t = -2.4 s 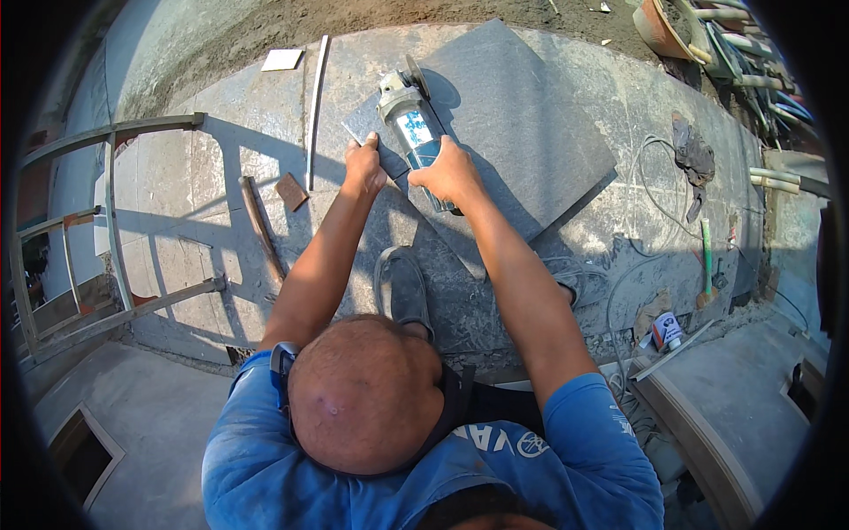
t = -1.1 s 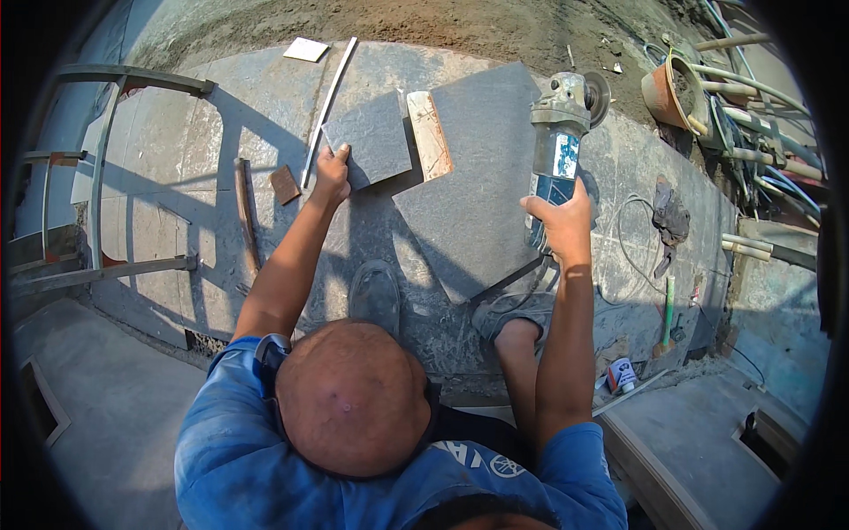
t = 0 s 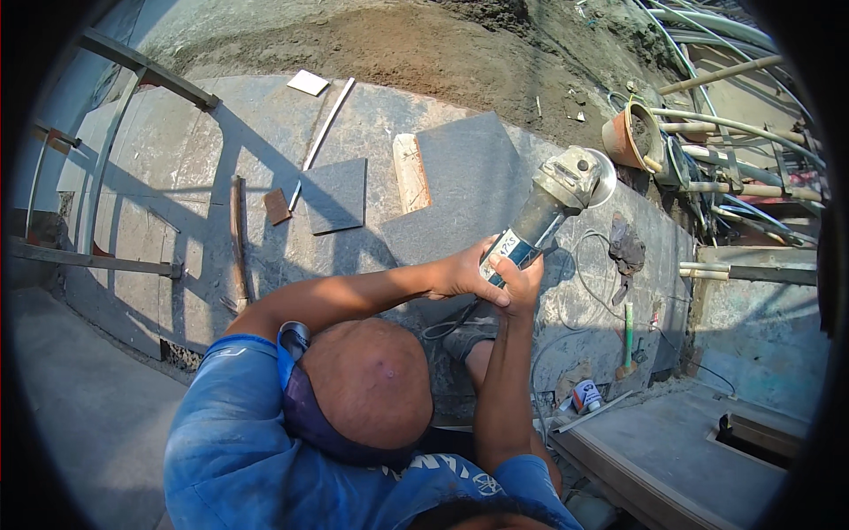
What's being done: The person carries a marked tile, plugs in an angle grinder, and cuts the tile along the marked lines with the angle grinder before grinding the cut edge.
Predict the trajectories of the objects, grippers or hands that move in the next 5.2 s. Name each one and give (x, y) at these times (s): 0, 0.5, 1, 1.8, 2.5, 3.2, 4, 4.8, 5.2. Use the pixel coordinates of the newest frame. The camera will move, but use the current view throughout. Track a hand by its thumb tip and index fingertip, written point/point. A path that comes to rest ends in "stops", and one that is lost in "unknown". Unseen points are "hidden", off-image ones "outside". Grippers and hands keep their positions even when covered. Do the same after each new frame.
angle grinder: (541, 216) (574, 205) (620, 236) (638, 281) (675, 287) (621, 226) (599, 216) stops
large dark gray notched tile: (467, 192) (467, 192) (467, 209) (461, 195) (458, 148) (452, 145) stops
left hand: (504, 302)/(517, 243) (545, 281)/(534, 244) (402, 239)/(382, 248) (417, 186)/(418, 178) (488, 115)/(490, 103) (472, 99)/(497, 69) (484, 111)/(496, 87) (476, 107)/(492, 83) (482, 114)/(499, 88)
right hand: (494, 257)/(506, 233) (554, 192)/(567, 190) (614, 227)/(617, 215) (635, 281)/(636, 268) (668, 309)/(666, 284) (618, 247)/(611, 235) (598, 239)/(593, 233) stops

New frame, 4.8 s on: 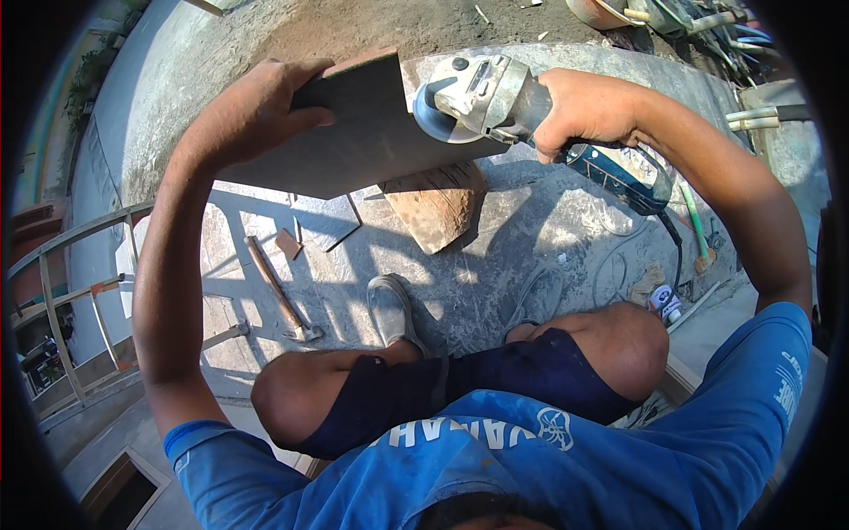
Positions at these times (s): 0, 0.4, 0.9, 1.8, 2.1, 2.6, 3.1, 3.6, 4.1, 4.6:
angle grinder: (533, 119) (535, 118) (536, 120) (538, 119) (537, 119) (543, 116) (671, 168) (660, 200) (638, 175) (655, 188)
large dark gray notched tile: (350, 139) (354, 137) (355, 137) (353, 137) (347, 137) (351, 140) (344, 135) (317, 206) (311, 209) (402, 187)
left hand: (318, 114)/(326, 74) (325, 117)/(335, 74) (329, 117)/(335, 72) (321, 116)/(329, 75) (323, 119)/(331, 72) (326, 119)/(330, 82) (299, 79)/(290, 70) (224, 232)/(230, 230) (225, 216)/(233, 216) (320, 229)/(324, 225)
right hand: (545, 156)/(544, 146) (548, 157)/(546, 143) (547, 160)/(548, 147) (550, 159)/(547, 148) (547, 159)/(547, 150) (554, 153)/(554, 145) (668, 189)/(657, 159) (666, 198)/(653, 182) (643, 176)/(630, 162) (661, 189)/(646, 166)

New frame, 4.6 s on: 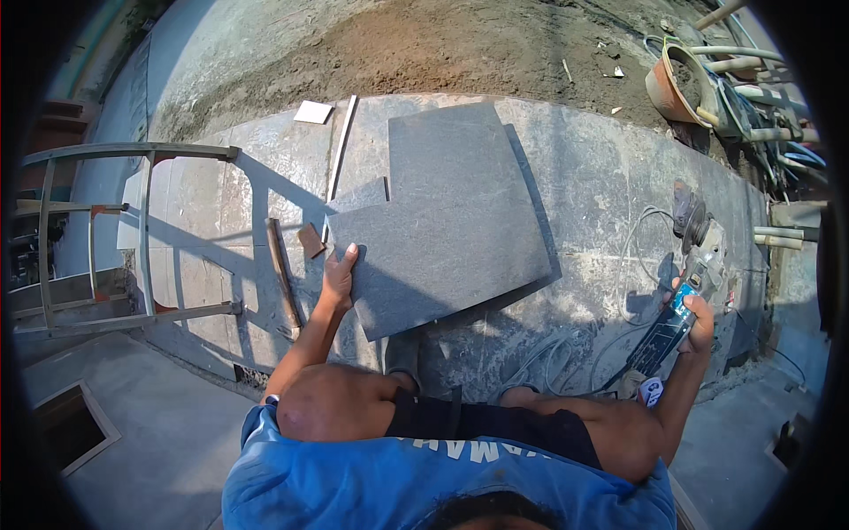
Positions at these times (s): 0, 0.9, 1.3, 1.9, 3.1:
angle grinder: (682, 294) (651, 277) (654, 267) (653, 271) (648, 294)
large dark gray notched tile: (444, 223) (465, 221) stops
left hand: (353, 242)/(356, 237) (431, 300)/(426, 273) (632, 343)/(641, 250) (627, 331)/(638, 249) (325, 241)/(312, 217)
right hand: (687, 297)/(679, 271) (649, 282)/(642, 260) (637, 274)/(640, 252) (638, 277)/(647, 254) (628, 311)/(650, 308)

